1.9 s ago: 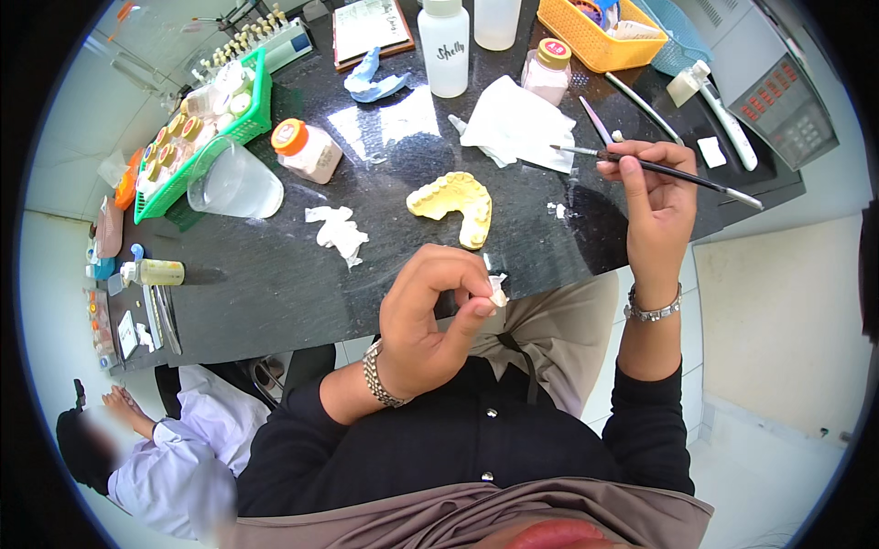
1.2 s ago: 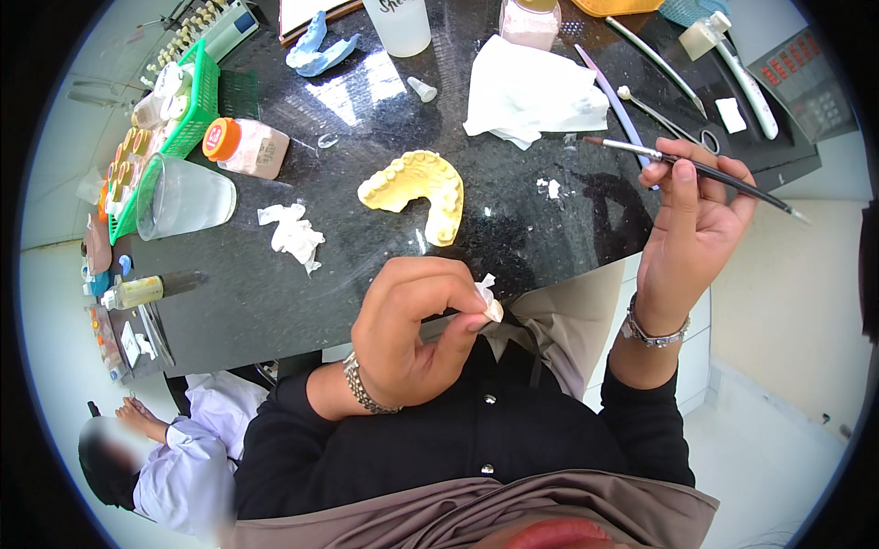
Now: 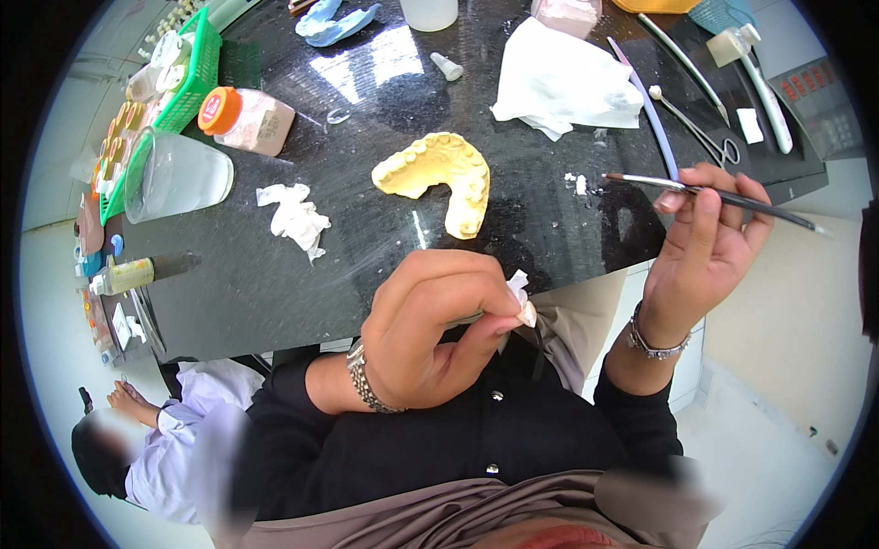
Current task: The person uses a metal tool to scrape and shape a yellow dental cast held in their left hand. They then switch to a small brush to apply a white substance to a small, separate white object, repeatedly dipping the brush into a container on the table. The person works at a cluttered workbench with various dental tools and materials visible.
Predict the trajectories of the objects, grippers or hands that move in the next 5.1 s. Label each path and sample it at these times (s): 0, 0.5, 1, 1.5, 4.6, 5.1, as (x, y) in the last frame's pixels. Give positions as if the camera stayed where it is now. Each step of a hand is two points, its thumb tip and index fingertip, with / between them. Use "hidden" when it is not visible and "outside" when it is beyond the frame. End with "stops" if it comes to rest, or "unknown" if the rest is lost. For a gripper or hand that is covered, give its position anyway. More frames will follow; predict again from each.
black-handled brush: (717, 196) (707, 255) (639, 192) (616, 202) (648, 223) (631, 216)
small white dental crown with tissue strip: (527, 312) (529, 306) (504, 343) (497, 346) hidden (518, 350)
left hand: (510, 312)/(508, 295) (515, 305)/(510, 288) (480, 345)/(501, 323) (475, 341)/(499, 327) unknown
right hand: (710, 193)/(742, 177) (729, 264)/(759, 201) (664, 196)/(657, 65) (650, 199)/(626, 67) (679, 234)/(634, 70) (657, 224)/(617, 66)

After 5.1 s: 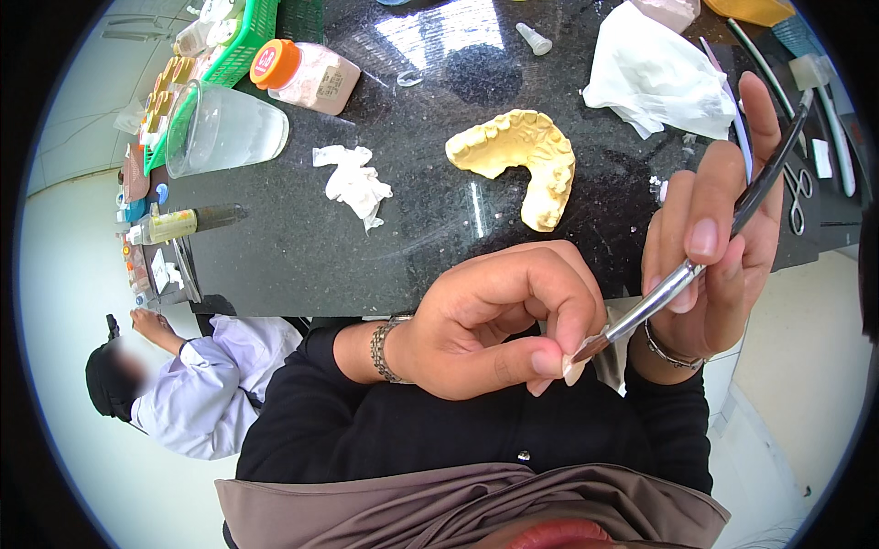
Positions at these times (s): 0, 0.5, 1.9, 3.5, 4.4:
black-handled brush: (716, 248) (715, 249) (784, 238) (680, 406) (683, 400)
small white dental crown with tissue strip: (573, 369) (570, 371) (581, 306) (593, 297) (612, 298)
left hand: (549, 357)/(571, 343) (547, 360)/(569, 345) (555, 304)/(548, 285) (566, 293)/(558, 273) (592, 300)/(584, 277)
right hand: (743, 268)/(717, 75) (734, 264)/(729, 80) (762, 221)/(806, 221) (645, 420)/(724, 439) (658, 414)/(720, 435)

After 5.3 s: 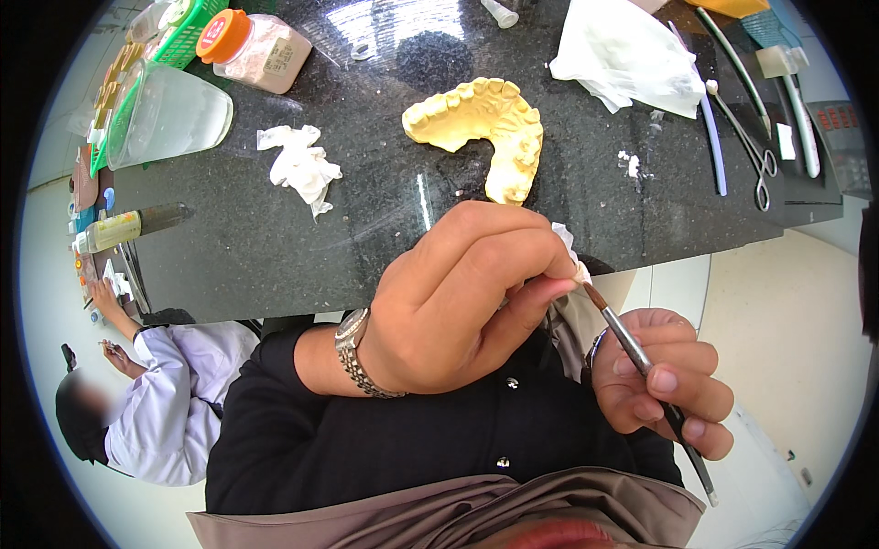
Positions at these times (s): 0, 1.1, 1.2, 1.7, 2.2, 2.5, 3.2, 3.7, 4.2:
black-handled brush: (655, 383) (639, 389) (639, 390) (631, 397) (613, 394) (640, 397) (626, 404) (609, 395) (637, 405)
small white dental crown with tissue strip: (581, 272) (570, 271) (569, 270) (557, 270) (556, 271) (555, 271) (554, 272) (535, 260) (575, 277)
left hand: (554, 274)/(548, 253) (546, 278)/(538, 255) (547, 277)/(538, 253) (534, 276)/(523, 251) unknown
right hand: (642, 399)/(695, 423) (622, 406)/(678, 432) (623, 408)/(678, 433) (607, 415)/(670, 439) (591, 415)/(653, 439) (621, 417)/(673, 436) (609, 424)/(664, 444) (609, 439)/(652, 451) (633, 441)/(671, 453)

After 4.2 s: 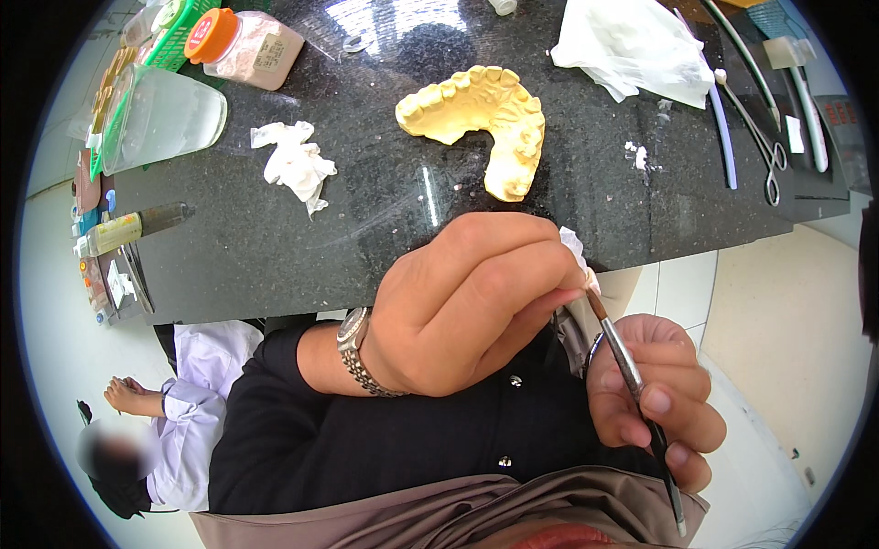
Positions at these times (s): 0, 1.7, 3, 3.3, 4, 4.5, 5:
black-handled brush: (647, 408) (746, 284) (781, 243) (777, 243) (784, 202) (796, 200) (792, 202)
small white dental crown with tissue strip: (589, 279) (601, 264) (504, 383) (467, 374) (445, 388) (461, 381) (479, 383)
left hand: (565, 280)/(558, 265) (552, 272)/(567, 261) (486, 380)/(511, 374) (444, 368)/(473, 384) (429, 379)/(449, 393) (448, 374)/(464, 388) (466, 382)/(478, 390)
right hand: (641, 443)/(678, 457) (774, 369)/(810, 245) (767, 226)/(794, 223) (756, 221)/(787, 217) (739, 176)/(766, 168) (747, 168)/(774, 124) (765, 182)/(791, 149)

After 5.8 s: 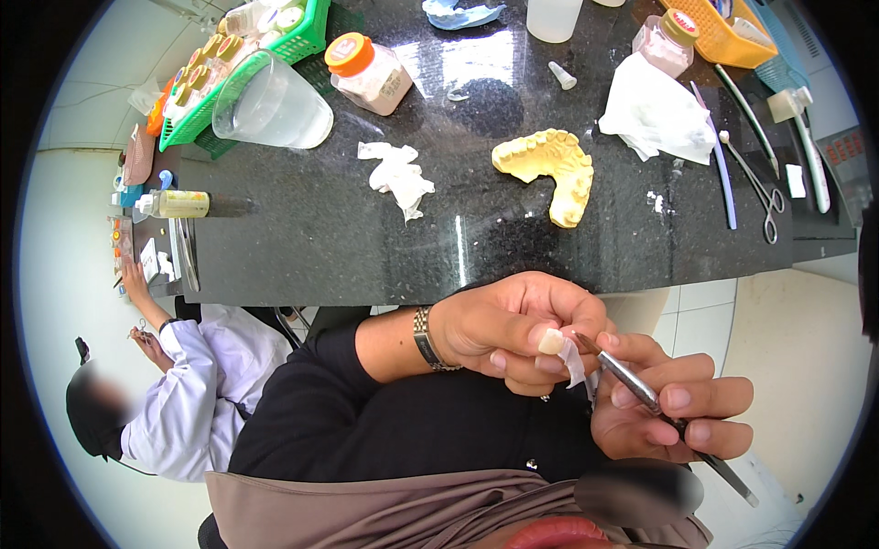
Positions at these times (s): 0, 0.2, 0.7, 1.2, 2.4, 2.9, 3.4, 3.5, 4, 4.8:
black-handled brush: (670, 414) (676, 409) (698, 390) (705, 390) (703, 387) (703, 383) (699, 384) (697, 387) (688, 392) (678, 397)
small white dental crown with tissue strip: (552, 342) (560, 345) (579, 354) (586, 358) (576, 356) (575, 355) (573, 355) (569, 356) (555, 360) (542, 361)
left hand: (552, 331)/(562, 346) (561, 338)/(568, 350) (576, 345)/(582, 357) (574, 346)/(587, 358) (567, 340)/(574, 358) (563, 340)/(574, 358) (559, 340)/(574, 356) (553, 341)/(569, 357) (542, 343)/(556, 361) (529, 343)/(550, 365)
right hand: (666, 448)/(696, 421) (676, 439)/(703, 411) (703, 416)/(728, 386) (706, 415)/(729, 385) (699, 416)/(730, 385) (698, 417)/(729, 386) (692, 422)/(729, 385) (689, 423)/(727, 386) (677, 430)/(722, 393) (666, 437)/(715, 402)

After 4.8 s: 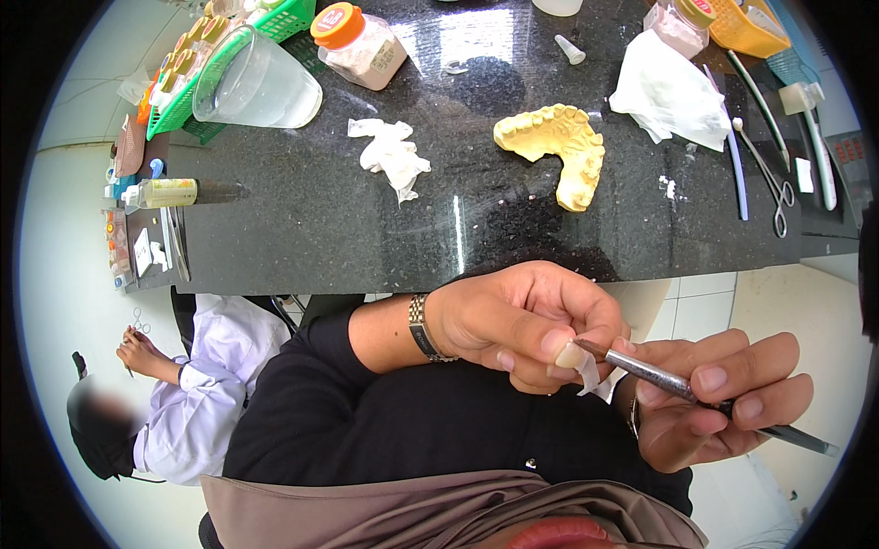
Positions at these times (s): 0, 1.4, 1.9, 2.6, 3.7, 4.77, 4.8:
black-handled brush: (706, 398) (725, 383) (726, 382) (728, 383) (723, 389) stops
small white dental crown with tissue strip: (570, 355) (606, 348) (608, 348) (600, 347) (584, 349) stops
left hand: (558, 338)/(576, 358) (595, 333)/(608, 352) (600, 333)/(608, 351) (594, 334)/(604, 347) (573, 334)/(585, 352) stops
right hand: (695, 438)/(738, 402) (723, 413)/(752, 380) (724, 411)/(752, 381) (728, 413)/(751, 380) (723, 424)/(750, 386) stops

